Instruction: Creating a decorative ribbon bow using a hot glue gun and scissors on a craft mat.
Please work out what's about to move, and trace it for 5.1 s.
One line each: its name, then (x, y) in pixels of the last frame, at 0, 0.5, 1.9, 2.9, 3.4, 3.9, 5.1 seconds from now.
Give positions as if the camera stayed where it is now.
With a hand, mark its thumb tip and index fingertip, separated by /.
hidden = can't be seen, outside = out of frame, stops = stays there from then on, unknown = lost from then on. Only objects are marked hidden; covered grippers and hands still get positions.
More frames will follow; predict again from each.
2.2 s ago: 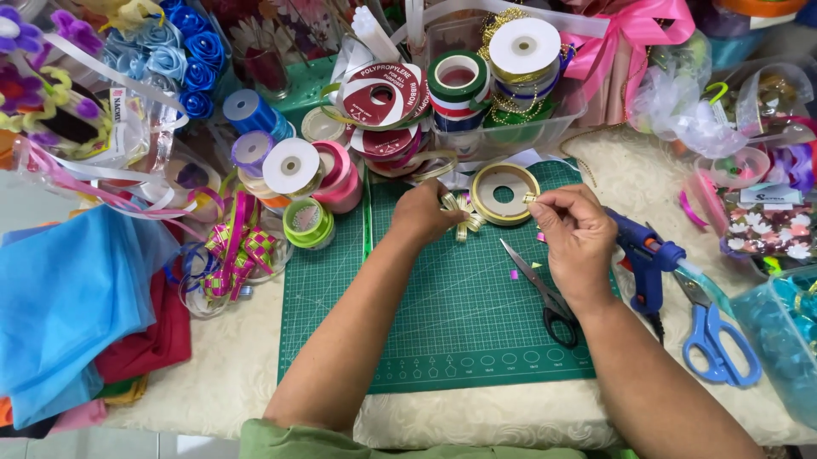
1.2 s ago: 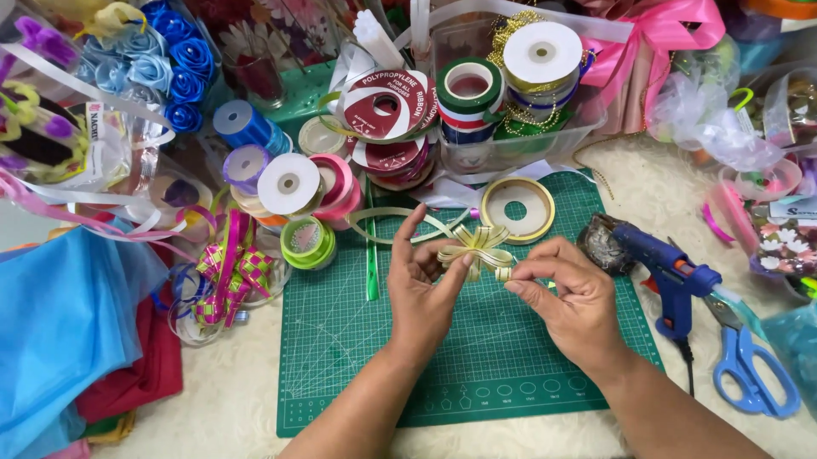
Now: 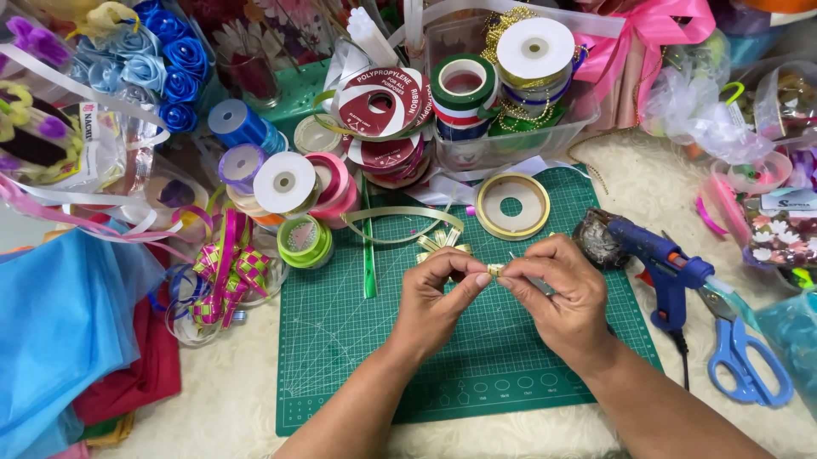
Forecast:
small gold ribbon piece: (495, 270) (480, 265) (497, 276) (491, 278) (500, 270) (496, 272) (486, 279)
left hand: (490, 274)/(488, 270) (469, 266)/(472, 269) (489, 278)/(486, 275) (487, 277)/(487, 277) (482, 273)/(481, 273) (487, 281)/(487, 284) (476, 284)/(477, 281)
right hand: (501, 271)/(500, 272) (518, 255)/(509, 255) (500, 274)/(501, 268) (498, 273)/(496, 270) (507, 263)/(505, 259) (502, 267)/(499, 262) (490, 273)/(487, 270)

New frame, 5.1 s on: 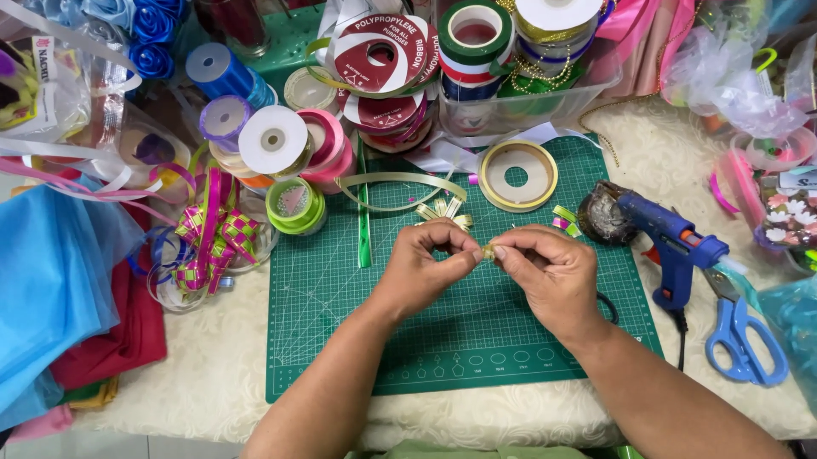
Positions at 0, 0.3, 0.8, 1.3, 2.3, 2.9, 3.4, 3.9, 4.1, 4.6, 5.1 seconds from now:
left hand: (477, 257)/(479, 255) (474, 259)/(476, 259) (479, 255)/(479, 254) (482, 255)/(480, 255) (489, 269)/(484, 268) (478, 263)/(480, 263) (471, 259)/(474, 261) (468, 258)/(473, 259) (470, 259)/(473, 259) (479, 252)/(480, 247) (483, 252)/(485, 250)
right hand: (493, 246)/(490, 243) (491, 249)/(487, 245) (493, 246)/(487, 246) (505, 248)/(498, 245) (507, 265)/(502, 262) (498, 253)/(490, 255) (489, 250)/(481, 249) (486, 255)/(479, 257) (488, 251)/(479, 254) (501, 241)/(495, 241) (497, 244)/(492, 241)

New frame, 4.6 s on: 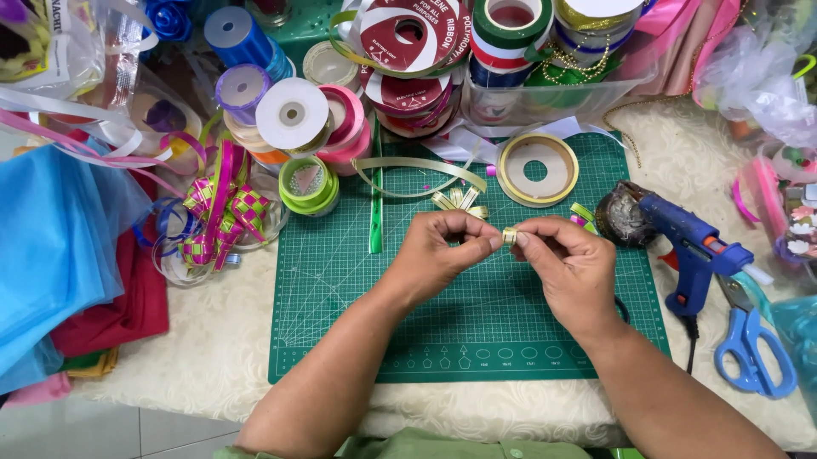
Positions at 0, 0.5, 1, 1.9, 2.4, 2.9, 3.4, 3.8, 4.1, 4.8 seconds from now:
small gold ribbon piece: (509, 236) (506, 240) (501, 250) (497, 255) (497, 263) (498, 267) (499, 267) (495, 272) (499, 254) (491, 215)
left hand: (497, 244)/(499, 239) (502, 244)/(504, 242) (497, 251)/(500, 253) (497, 255)/(495, 255) (491, 261)/(499, 262) (491, 265)/(499, 262) (492, 263)/(498, 266) (490, 266)/(497, 271) (494, 252)/(499, 254) (485, 216)/(488, 215)
right hand: (521, 234)/(514, 234) (517, 237)/(513, 233) (513, 247)/(506, 246) (505, 253)/(503, 250) (503, 260)/(499, 260) (499, 264)/(500, 265) (504, 259)/(506, 266) (496, 266)/(501, 277) (507, 255)/(501, 257) (538, 223)/(543, 246)

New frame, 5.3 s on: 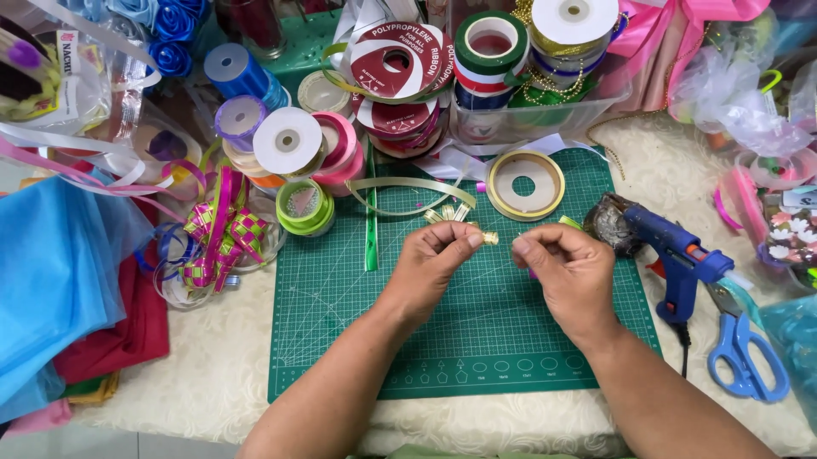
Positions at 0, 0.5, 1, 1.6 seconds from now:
small gold ribbon piece: (490, 237) (492, 237) (500, 245) (510, 236)
left hand: (483, 234)/(484, 238) (487, 232)/(487, 239) (492, 244)/(495, 244) (432, 221)/(416, 240)

